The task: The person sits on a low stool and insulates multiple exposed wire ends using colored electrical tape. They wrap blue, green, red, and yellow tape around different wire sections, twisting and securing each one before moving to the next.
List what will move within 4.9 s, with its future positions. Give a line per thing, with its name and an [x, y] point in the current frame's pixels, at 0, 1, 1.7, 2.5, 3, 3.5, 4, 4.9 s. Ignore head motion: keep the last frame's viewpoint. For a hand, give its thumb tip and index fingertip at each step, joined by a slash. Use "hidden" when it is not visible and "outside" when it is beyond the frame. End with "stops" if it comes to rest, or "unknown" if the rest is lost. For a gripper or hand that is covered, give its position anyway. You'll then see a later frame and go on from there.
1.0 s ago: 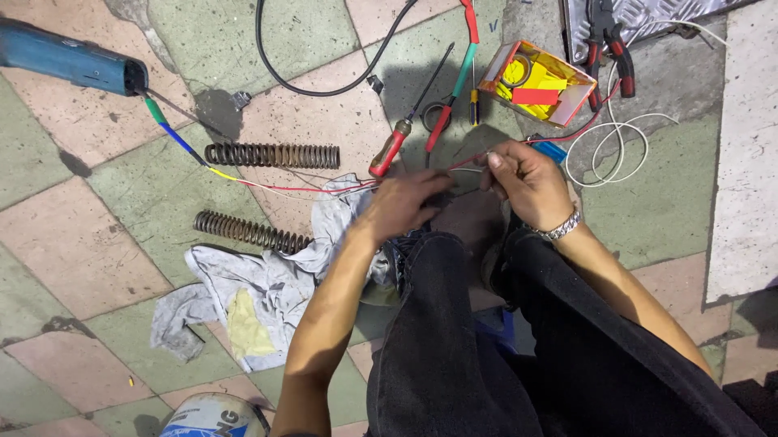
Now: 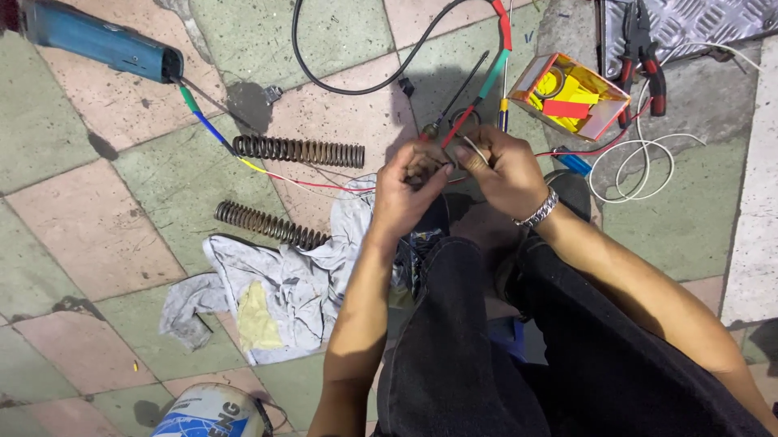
black cable with red and green sleeves: [410, 58] [413, 57] [411, 61] [407, 63] [405, 63] [391, 51] [393, 51] [398, 51]
left hand: [450, 169]/[445, 156] [456, 162]/[450, 154] [454, 177]/[452, 162] [456, 186]/[454, 171] [459, 182]/[461, 177] [455, 181]/[454, 172] [460, 182]/[453, 170] [455, 208]/[451, 201]
right hand: [460, 143]/[465, 146] [466, 158]/[466, 155] [461, 160]/[464, 175] [460, 163]/[456, 165] [466, 155]/[465, 156] [467, 163]/[461, 160] [462, 181]/[463, 160] [455, 176]/[456, 171]

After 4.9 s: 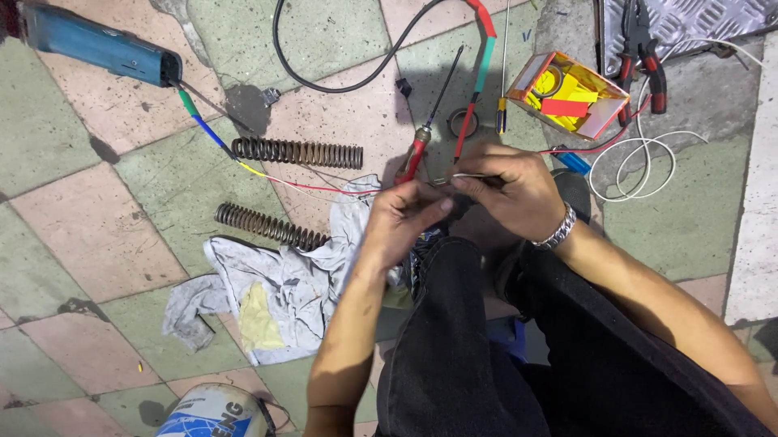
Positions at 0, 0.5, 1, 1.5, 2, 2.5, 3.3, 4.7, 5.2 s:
black cable with red and green sleeves: [394, 51] [401, 49] [394, 49] [398, 51] [397, 49] [396, 47] [404, 54] stops
thin red wire: [469, 168] [469, 168] [469, 168] [469, 168] [469, 168] [469, 168] [480, 158] stops
left hand: [453, 208]/[449, 201] [439, 188]/[442, 183] [444, 189]/[436, 196] [442, 193]/[448, 187] [445, 198]/[447, 182] [456, 192]/[454, 195] [468, 183]/[471, 183] [477, 165]/[481, 153] [477, 163]/[484, 153]
right hand: [453, 176]/[453, 171] [451, 185]/[449, 179] [465, 186]/[452, 187] [463, 188]/[452, 182] [467, 190]/[459, 182] [473, 192]/[462, 178] [487, 186]/[483, 182] [491, 154]/[494, 150] [495, 153]/[500, 154]

